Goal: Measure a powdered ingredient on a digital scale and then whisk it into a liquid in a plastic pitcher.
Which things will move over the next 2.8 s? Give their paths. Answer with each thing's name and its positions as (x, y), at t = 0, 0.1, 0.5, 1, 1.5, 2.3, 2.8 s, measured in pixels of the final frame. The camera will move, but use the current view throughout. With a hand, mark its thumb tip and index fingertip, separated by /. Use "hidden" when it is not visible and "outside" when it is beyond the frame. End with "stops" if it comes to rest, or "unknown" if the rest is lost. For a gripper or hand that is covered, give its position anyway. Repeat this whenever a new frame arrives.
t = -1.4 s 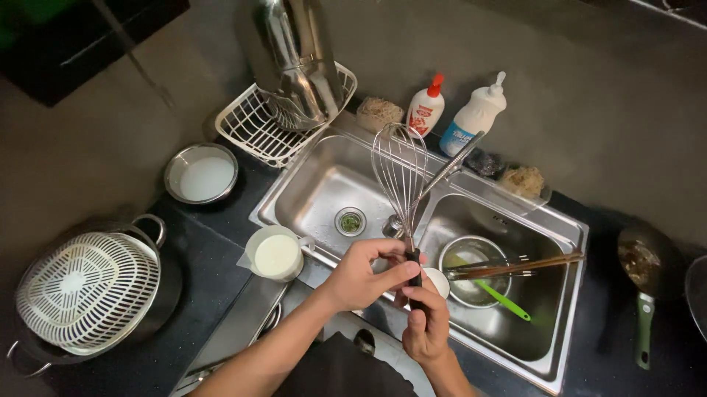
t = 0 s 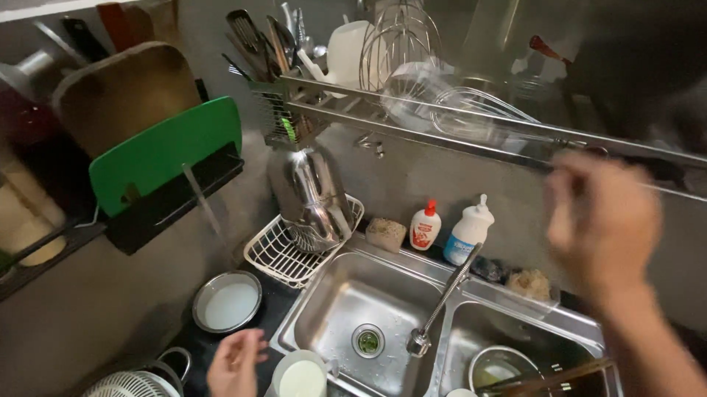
wire whisk with black handle: (486, 119) (530, 83) hidden hidden hidden hidden hidden
clear plastic pitcher of milky liquid: (300, 377) (300, 377) (300, 377) (300, 377) (302, 379) (294, 375) (281, 369)
left hand: (251, 336)/(253, 331) (231, 347)/(232, 344) (236, 366)/(237, 367) outside outside outside (250, 396)/outside
right hand: (559, 181)/(564, 170) (624, 138)/(629, 130) (554, 212)/(555, 206) (341, 379)/(334, 351) outside outside (362, 378)/(363, 369)

